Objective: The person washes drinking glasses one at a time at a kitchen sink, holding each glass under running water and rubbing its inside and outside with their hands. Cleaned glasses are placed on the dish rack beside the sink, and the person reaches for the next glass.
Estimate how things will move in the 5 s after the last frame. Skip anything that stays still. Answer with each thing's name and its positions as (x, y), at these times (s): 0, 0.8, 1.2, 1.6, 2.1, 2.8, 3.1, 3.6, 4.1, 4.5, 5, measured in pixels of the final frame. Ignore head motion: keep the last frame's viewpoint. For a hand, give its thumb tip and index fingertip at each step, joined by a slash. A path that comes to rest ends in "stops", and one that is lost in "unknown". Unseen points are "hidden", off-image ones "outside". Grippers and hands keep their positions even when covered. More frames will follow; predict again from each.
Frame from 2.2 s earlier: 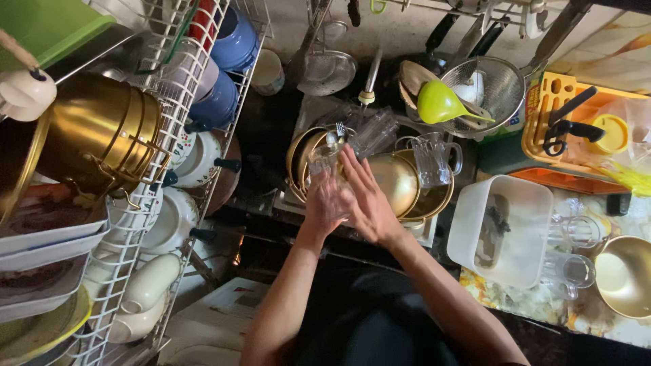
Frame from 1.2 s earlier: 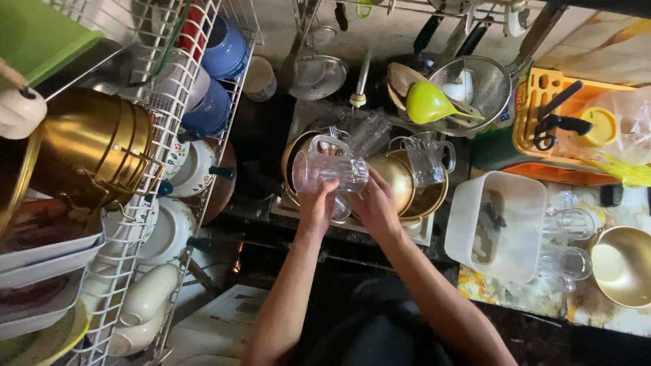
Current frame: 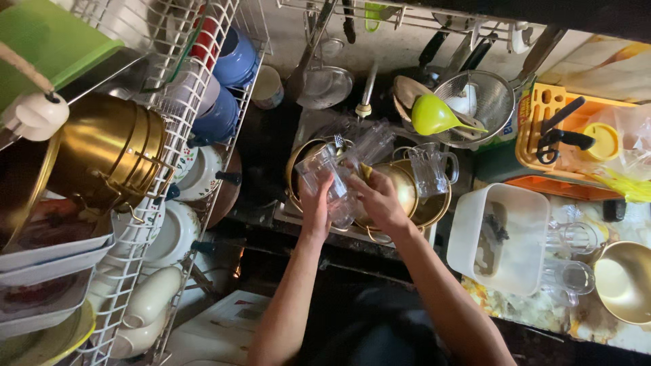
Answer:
clear glass mug with handle: (325, 177) (335, 182) (337, 180) (332, 178) (330, 176) (334, 188) (330, 176) (350, 180) (349, 187) (329, 186) (318, 185)
small yellow-green sponge: (365, 173) (362, 165) (360, 162) (364, 163) (367, 167) (350, 166) (359, 156) (381, 194) (362, 208) (337, 202) (322, 206)
left hand: (330, 177)/(314, 165) (334, 167)/(333, 161) (337, 172)/(339, 165) (331, 172)/(330, 165) (333, 172)/(329, 159) (341, 180)/(339, 162) (328, 164)/(333, 162) (342, 169)/(348, 165) (332, 179)/(357, 171) (314, 182)/(332, 167) (290, 189)/(317, 171)
right hand: (354, 177)/(347, 169) (362, 163)/(362, 134) (372, 171)/(376, 156) (366, 176)/(365, 167) (370, 177)/(375, 161) (357, 169)/(354, 156) (363, 165)/(367, 154) (389, 201)/(387, 192) (369, 234)/(369, 201) (341, 232)/(343, 188) (329, 211)/(324, 196)

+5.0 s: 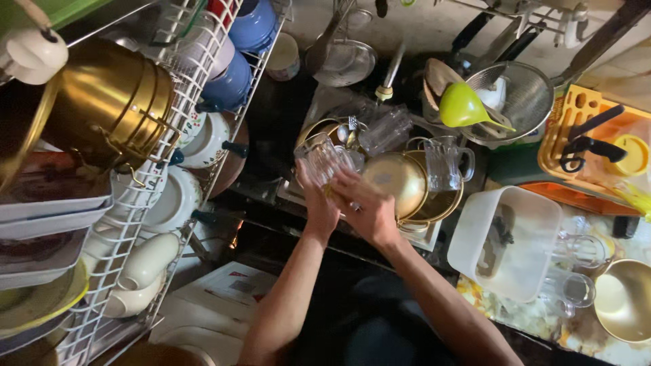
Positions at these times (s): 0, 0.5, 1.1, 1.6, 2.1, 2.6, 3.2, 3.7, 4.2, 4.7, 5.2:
clear glass mug with handle: (325, 167) (323, 166) (329, 180) (309, 161) (324, 163) (328, 166) (335, 171) (335, 175) (337, 175) (350, 162) (355, 171)
small yellow-green sponge: (329, 189) (327, 186) (329, 181) (330, 177) (349, 175) (350, 169) (349, 178) (355, 179) (355, 172) (356, 165) (367, 172)
left hand: (297, 167)/(326, 152) (299, 159)/(322, 148) (314, 165)/(326, 154) (297, 159)/(319, 148) (320, 151)/(344, 151) (321, 160)/(345, 155) (320, 167)/(343, 160) (334, 192)/(342, 161) (333, 169)/(340, 158) (367, 181)/(336, 145) (375, 191)/(341, 150)
right hand: (334, 195)/(332, 179) (335, 187)/(330, 179) (337, 170)/(327, 161) (342, 181)/(335, 172) (354, 177)/(354, 169) (356, 176)/(355, 167) (359, 179)/(355, 169) (360, 179)/(354, 172) (366, 172)/(364, 164) (357, 168)/(353, 163) (368, 180)/(364, 171)

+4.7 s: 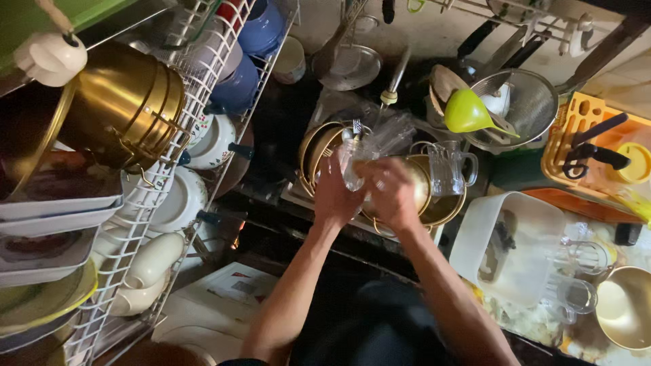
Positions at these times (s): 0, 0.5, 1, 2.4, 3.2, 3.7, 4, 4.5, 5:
clear glass mug with handle: (354, 165) (359, 174) (368, 183) (395, 204) (429, 220) (362, 175) (346, 177) (358, 150) (385, 131)
small yellow-green sponge: (360, 168) (371, 175) hidden (447, 204) (473, 229) (488, 243) (488, 243) hidden hidden
left hand: (371, 184)/(340, 148) (378, 194)/(345, 153) (361, 203)/(370, 163) (399, 226)/(394, 183) (430, 239)/(437, 198) (379, 193)/(351, 157) (352, 171)/(331, 156) (352, 133)/(350, 136) (400, 119)/(384, 92)
right hand: (361, 171)/(357, 166) (372, 183)/(368, 174) (378, 192)/(355, 181) (449, 211)/(452, 198) (456, 225)/(458, 217) (395, 186)/(385, 177) (391, 129)/(377, 127) (387, 105)/(379, 98) (391, 128)/(396, 115)

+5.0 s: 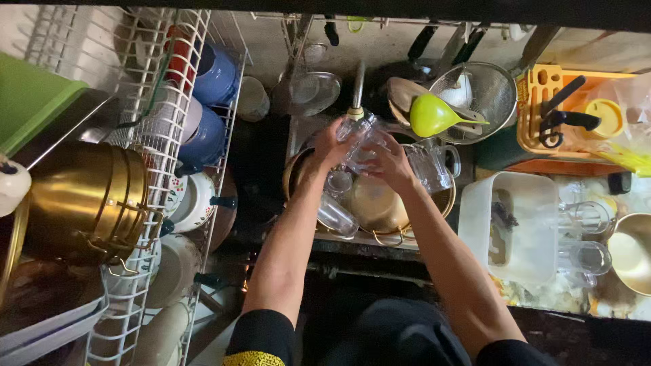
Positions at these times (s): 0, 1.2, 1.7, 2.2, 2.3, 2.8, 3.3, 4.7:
clear glass mug with handle: (361, 142) (350, 142) (319, 145) (344, 149) (349, 147) (351, 136) (354, 145) (343, 167)
left hand: (372, 128)/(351, 106) (351, 137)/(329, 131) (325, 155)/(303, 140) (346, 160)/(330, 148) (353, 159)/(336, 138) (352, 162)/(340, 132) (356, 164)/(341, 139) (347, 187)/(332, 157)
right hand: (366, 139)/(367, 125) (365, 137)/(360, 130) (351, 116)/(343, 115) (340, 125)/(354, 111) (337, 132)/(362, 106) (336, 123)/(364, 96) (339, 132)/(362, 114) (366, 116)/(344, 126)

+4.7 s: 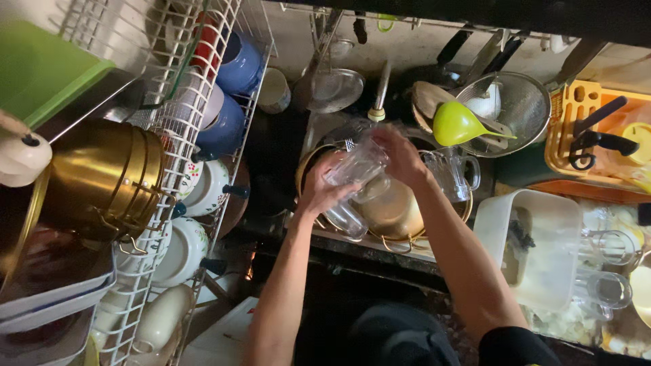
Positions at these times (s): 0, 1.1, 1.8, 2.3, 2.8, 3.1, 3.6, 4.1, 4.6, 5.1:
clear glass mug with handle: (358, 168) (333, 155) (372, 138) (378, 123) (369, 147) (362, 153) (362, 147) (367, 151) (364, 149) (358, 149)
left hand: (359, 188)/(348, 156) (323, 169)/(312, 156) (368, 175)/(353, 157) (364, 179)/(357, 169) (351, 164)/(352, 165) (340, 159)/(356, 168) (350, 164)/(338, 153) (359, 163)/(353, 163) (368, 168)/(336, 144) (366, 171)/(352, 164)
right hand: (387, 118)/(363, 126) (389, 121)/(376, 126) (361, 119)/(384, 110) (356, 114)/(393, 82) (360, 116)/(372, 129) (362, 124)/(368, 128) (357, 130)/(369, 124) (355, 136)/(378, 117) (359, 134)/(380, 105) (358, 129)/(359, 113)

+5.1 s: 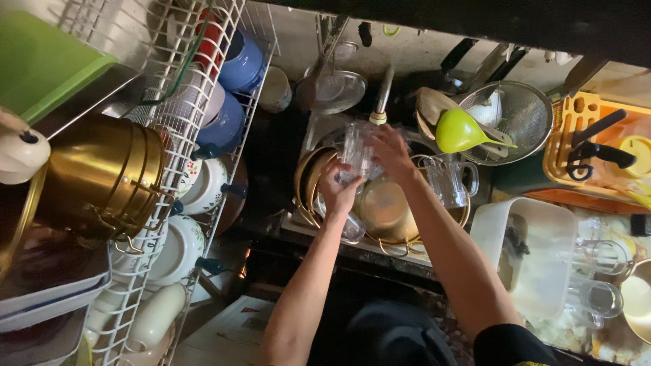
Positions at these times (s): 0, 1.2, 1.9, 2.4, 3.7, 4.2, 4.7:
clear glass mug with handle: (358, 151) (378, 159) (379, 167) (366, 152) (376, 129) (371, 132) (363, 126)
left hand: (365, 173)/(352, 166) (360, 133)/(369, 142) (375, 155)/(379, 146) (350, 143)/(364, 142) (338, 139)/(345, 134) (328, 151)/(339, 147) (325, 151)/(334, 150)
right hand: (359, 131)/(360, 115) (369, 182)/(385, 142) (365, 169)/(377, 132) (369, 131)/(371, 122) (364, 117)/(389, 93) (364, 127)/(391, 92) (370, 116)/(382, 99)

